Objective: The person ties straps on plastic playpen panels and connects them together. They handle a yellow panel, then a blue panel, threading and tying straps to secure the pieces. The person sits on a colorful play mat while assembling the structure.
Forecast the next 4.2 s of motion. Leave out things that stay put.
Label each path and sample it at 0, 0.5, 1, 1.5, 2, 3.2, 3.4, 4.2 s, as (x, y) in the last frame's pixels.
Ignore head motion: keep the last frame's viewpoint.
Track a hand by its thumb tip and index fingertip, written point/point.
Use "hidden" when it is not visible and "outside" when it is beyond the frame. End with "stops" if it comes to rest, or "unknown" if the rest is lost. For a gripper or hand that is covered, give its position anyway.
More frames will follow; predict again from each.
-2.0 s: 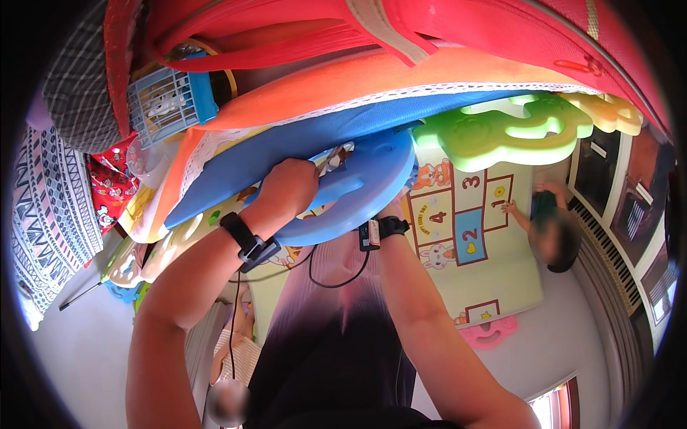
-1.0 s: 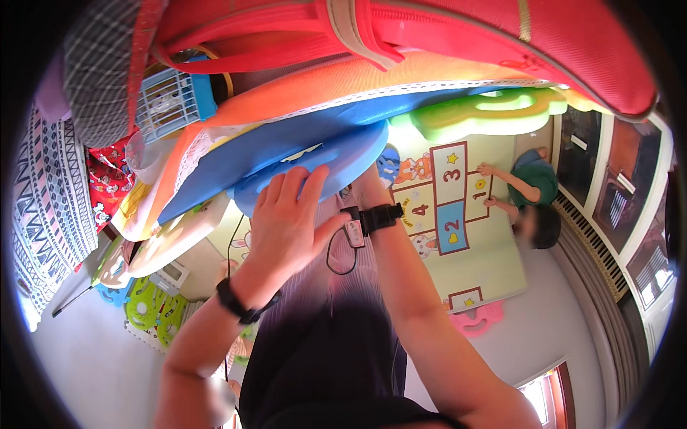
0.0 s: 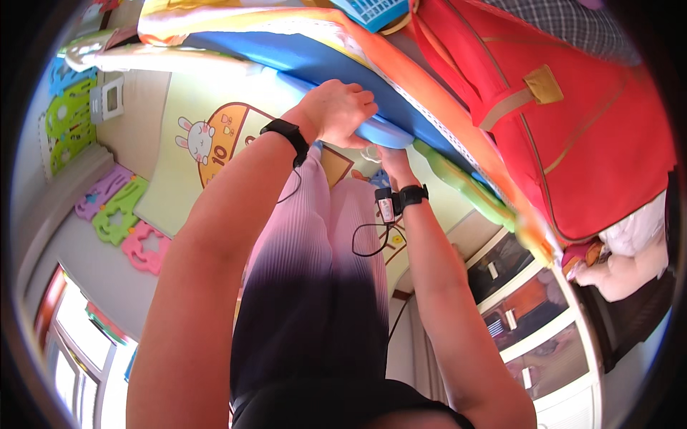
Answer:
blue plastic playpen panel: (370, 127) (340, 100) stops
white strap: (371, 154) (387, 137) (384, 128) (384, 132) (386, 115) (391, 129) (387, 119) (394, 133)
left hand: (363, 138)/(358, 114) (358, 165)/(351, 156) (369, 121)/(380, 123) (372, 153)/(377, 157) (381, 137)/(385, 131) (378, 140)/(380, 141) (378, 135)/(376, 127) (379, 120)/(390, 127)
right hand: (378, 136)/(377, 143) (386, 141)/(384, 143) (389, 134)/(389, 136) (400, 128)/(396, 128) (394, 132)/(392, 121) (394, 126)/(389, 119) (401, 122)/(401, 125) (366, 117)/(373, 91)

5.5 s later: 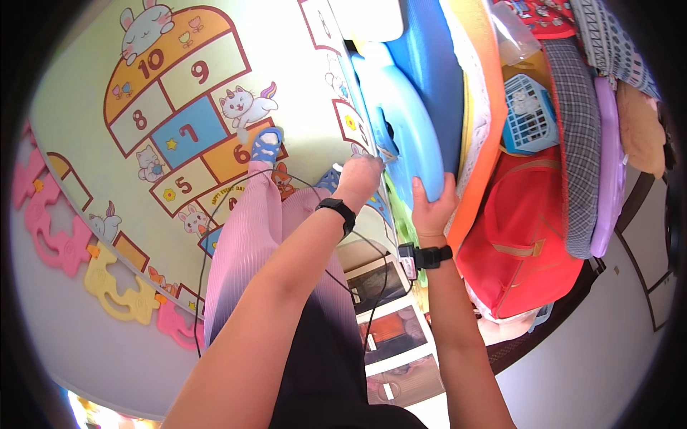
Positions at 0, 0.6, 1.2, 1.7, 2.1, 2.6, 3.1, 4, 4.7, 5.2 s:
blue plastic playpen panel: (403, 123) (408, 125) (406, 128) (399, 123) (392, 121) (403, 126) (429, 168) (428, 138) (417, 136) (417, 136)
white strap: (384, 156) (379, 153) (388, 153) (373, 158) (377, 155) (383, 152) (389, 148) (398, 152) (389, 144) (389, 141)
left hand: (373, 169)/(374, 170) (357, 162)/(352, 169) (386, 170)/(379, 181) (373, 164)/(366, 172) (370, 166)/(369, 162) (374, 150)/(362, 140) (385, 157)/(372, 145) (390, 140)/(373, 137) (388, 148)/(373, 137) (415, 163)/(425, 174)
right hand: (410, 177)/(430, 178) (423, 186)/(439, 185) (413, 176)/(433, 178) (401, 171)/(421, 176) (393, 160)/(419, 163) (403, 162)/(427, 173) (430, 176)/(460, 196) (407, 149)/(419, 210) (383, 141)/(380, 137) (383, 145)/(370, 136)

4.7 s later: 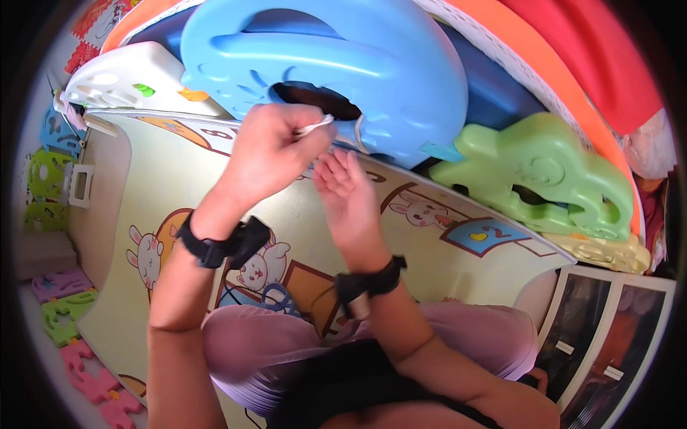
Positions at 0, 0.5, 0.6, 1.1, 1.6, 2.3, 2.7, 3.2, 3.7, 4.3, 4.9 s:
blue plastic playpen panel: (327, 77) (327, 77) (335, 73) (331, 67) (344, 74) (336, 79) stops
white strap: (327, 124) (362, 138) (359, 139) (336, 160) (347, 150) (359, 141) (363, 142) (357, 143) (357, 148) (364, 146) (362, 143)
left hand: (331, 129)/(306, 143) (266, 53)/(237, 21) outside (360, 33)/outside outside (341, 145)/(335, 149) (343, 137)/(343, 141) (330, 152)/(330, 162) (324, 149)/(322, 149) (353, 162)/(347, 161) (330, 127)/(319, 143)
right hand: (357, 147)/(351, 148) (358, 147)/(343, 160) (345, 146)/(343, 159) (366, 109)/(356, 145) (327, 107)/(322, 132) (269, 187)/(272, 180) (345, 194)/(350, 195) (350, 150)/(346, 143) (355, 151)/(349, 150) (359, 153)/(359, 152) (366, 151)/(357, 151)

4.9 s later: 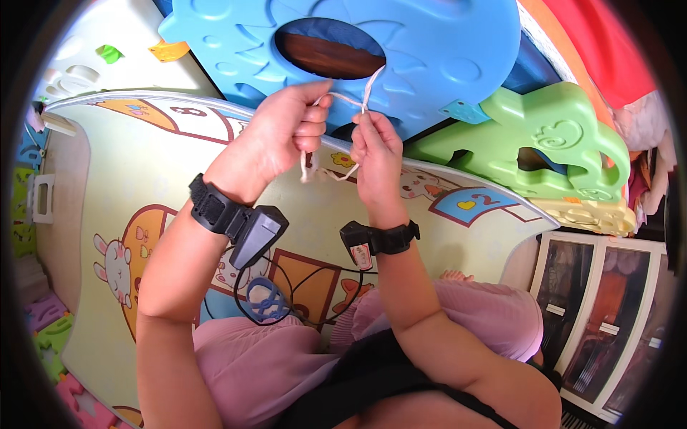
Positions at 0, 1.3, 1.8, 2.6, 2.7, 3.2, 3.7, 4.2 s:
left hand: (326, 88)/(316, 106) (301, 42)/(318, 48) (321, 56)/(328, 68) (356, 80)/(338, 84) (350, 69)/(332, 79) (261, 71)/(278, 47) (350, 80)/(353, 73) (336, 95)/(345, 69)
right hand: (363, 116)/(352, 117) (359, 116)/(363, 122) (376, 121)/(366, 134) (368, 118)/(386, 132) (363, 115)/(380, 129) (360, 110)/(370, 128) stops

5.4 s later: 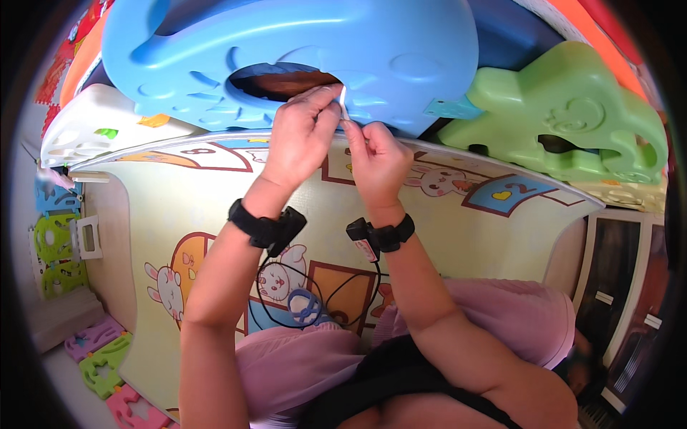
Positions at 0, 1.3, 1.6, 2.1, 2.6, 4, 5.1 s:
white strap: (343, 107) (339, 110) (343, 110) (342, 110) (366, 105) (362, 106) (341, 109)
left hand: (336, 101)/(336, 95) (322, 125)/(332, 94) (327, 133)/(324, 123) (342, 183)/(344, 176) (359, 147)/(356, 138) (366, 125)/(339, 112) (351, 116)/(351, 125)
right hand: (346, 123)/(361, 143) (349, 121)/(368, 129) (353, 121)/(371, 134) (349, 117)/(364, 127) (367, 114)/(389, 123) (366, 126)/(379, 140) (355, 124)/(370, 151)

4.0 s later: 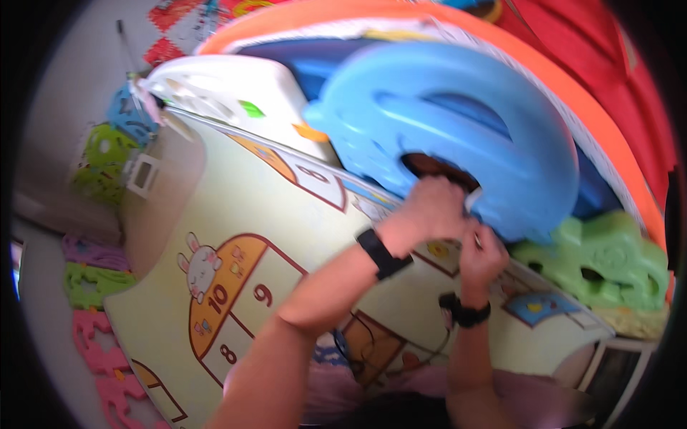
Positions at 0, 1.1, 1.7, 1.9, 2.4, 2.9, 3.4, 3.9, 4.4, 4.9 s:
white strap: (472, 204) (459, 201) (456, 208) (457, 208) (443, 195) (454, 199) (459, 202) (459, 210) (463, 209) (465, 210)
left hand: (472, 221)/(453, 201) (465, 210)/(459, 215) (460, 207)/(449, 213) (459, 207)/(449, 213) (459, 210)/(449, 213) (461, 213)/(453, 215) (462, 216)/(453, 219) (452, 205)/(461, 195) (462, 204)/(458, 222) (464, 159)/(457, 187)
right hand: (469, 221)/(473, 234) (464, 217)/(465, 241) (458, 246)/(461, 245) (441, 231)/(442, 221) (456, 205)/(441, 193) (455, 220)/(454, 205) (466, 219)/(455, 212) (465, 211)/(455, 211) (464, 220)/(452, 222) (467, 217)/(459, 223)

